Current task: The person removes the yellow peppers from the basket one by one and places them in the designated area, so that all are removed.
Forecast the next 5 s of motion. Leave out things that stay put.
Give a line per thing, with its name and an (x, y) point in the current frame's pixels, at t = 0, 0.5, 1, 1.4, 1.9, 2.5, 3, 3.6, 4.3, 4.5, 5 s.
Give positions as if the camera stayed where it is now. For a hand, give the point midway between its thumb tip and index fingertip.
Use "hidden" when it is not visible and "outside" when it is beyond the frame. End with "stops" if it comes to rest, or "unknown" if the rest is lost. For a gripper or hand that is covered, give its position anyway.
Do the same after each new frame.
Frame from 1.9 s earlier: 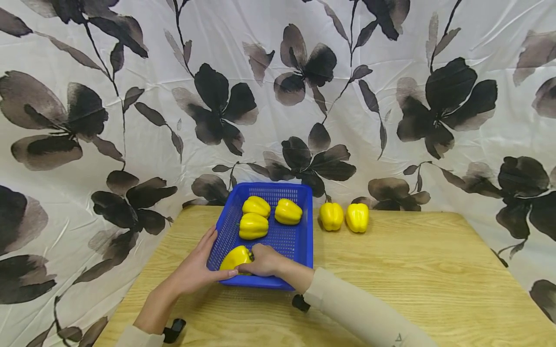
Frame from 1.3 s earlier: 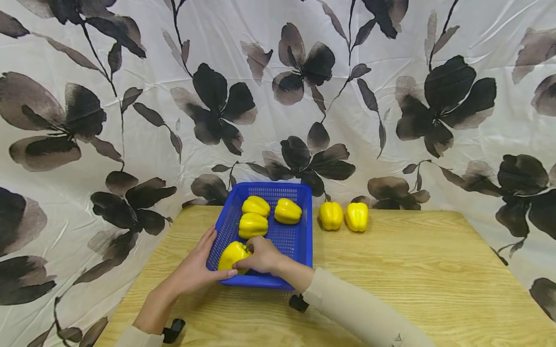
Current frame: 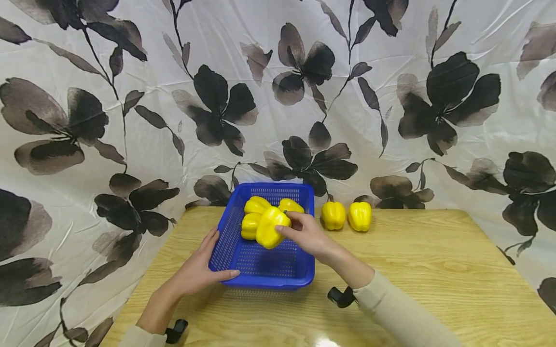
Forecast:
yellow bell pepper: (272, 227) (287, 226) (300, 223) (311, 222) (330, 218) (355, 211) (368, 208) (378, 210) (389, 216) stops
right hand: (271, 219) (285, 218) (299, 216) (309, 215) (324, 213) (351, 204) (363, 201) (375, 202) (384, 207) stops

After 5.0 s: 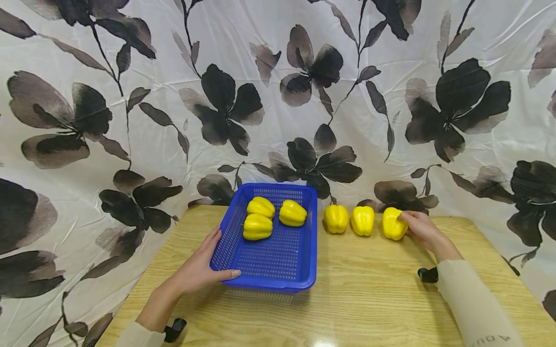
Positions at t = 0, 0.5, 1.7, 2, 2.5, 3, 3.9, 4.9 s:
right hand: (389, 214) (389, 211) (401, 206) (403, 207) (378, 209) (346, 210) (302, 212) (282, 211)

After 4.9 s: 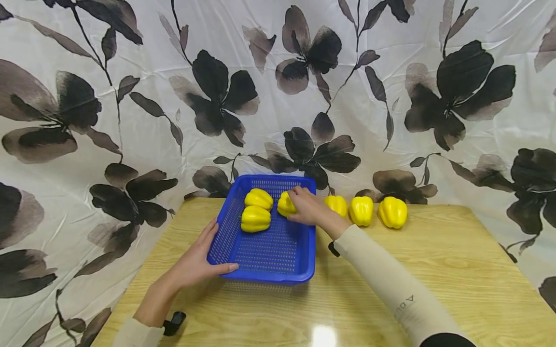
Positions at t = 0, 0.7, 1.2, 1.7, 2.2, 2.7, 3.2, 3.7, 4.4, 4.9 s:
yellow bell pepper: (289, 204) (289, 205) (287, 207) (287, 208) (282, 203) (281, 204) (284, 207) (289, 210) (299, 213) (307, 215)
right hand: (279, 204) (277, 206) (277, 204) (277, 205) (273, 198) (273, 197) (277, 200) (285, 202) (294, 205) (304, 206)

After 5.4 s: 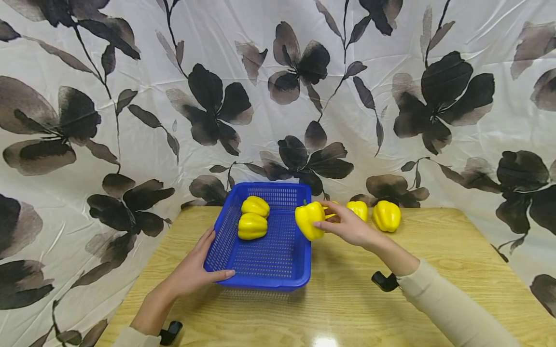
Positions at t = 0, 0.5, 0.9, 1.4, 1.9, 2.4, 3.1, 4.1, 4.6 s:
yellow bell pepper: (310, 221) (320, 221) (326, 230) (328, 240) (331, 246) stops
right hand: (307, 212) (317, 213) (324, 222) (326, 232) (329, 237) stops

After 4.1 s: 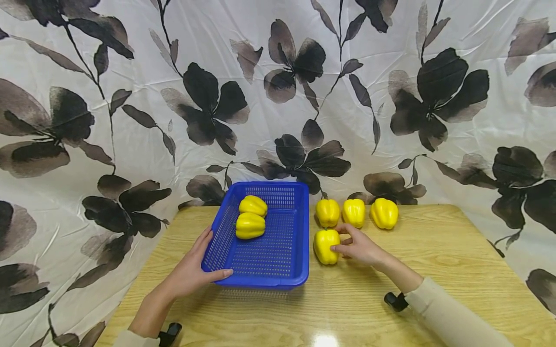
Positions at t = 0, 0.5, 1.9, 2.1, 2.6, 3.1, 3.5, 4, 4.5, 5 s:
right hand: (324, 237) (324, 237) (325, 236) (326, 235) (331, 233) (332, 228) (324, 221) (306, 215) (280, 210) (254, 210)

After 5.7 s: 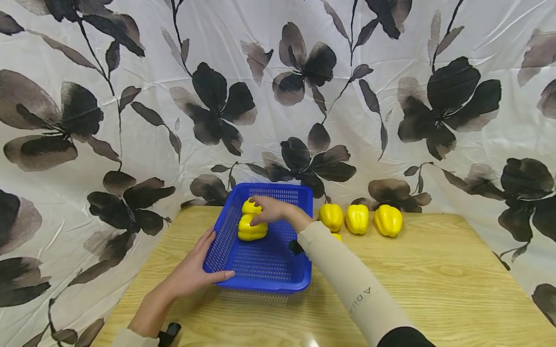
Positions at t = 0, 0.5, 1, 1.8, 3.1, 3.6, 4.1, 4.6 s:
yellow bell pepper: (252, 227) (252, 228) (249, 230) (243, 228) (255, 217) (272, 218) (279, 222) (289, 223)
right hand: (243, 212) (243, 220) (240, 225) (237, 220) (252, 210) (269, 211) (277, 214) (288, 215)

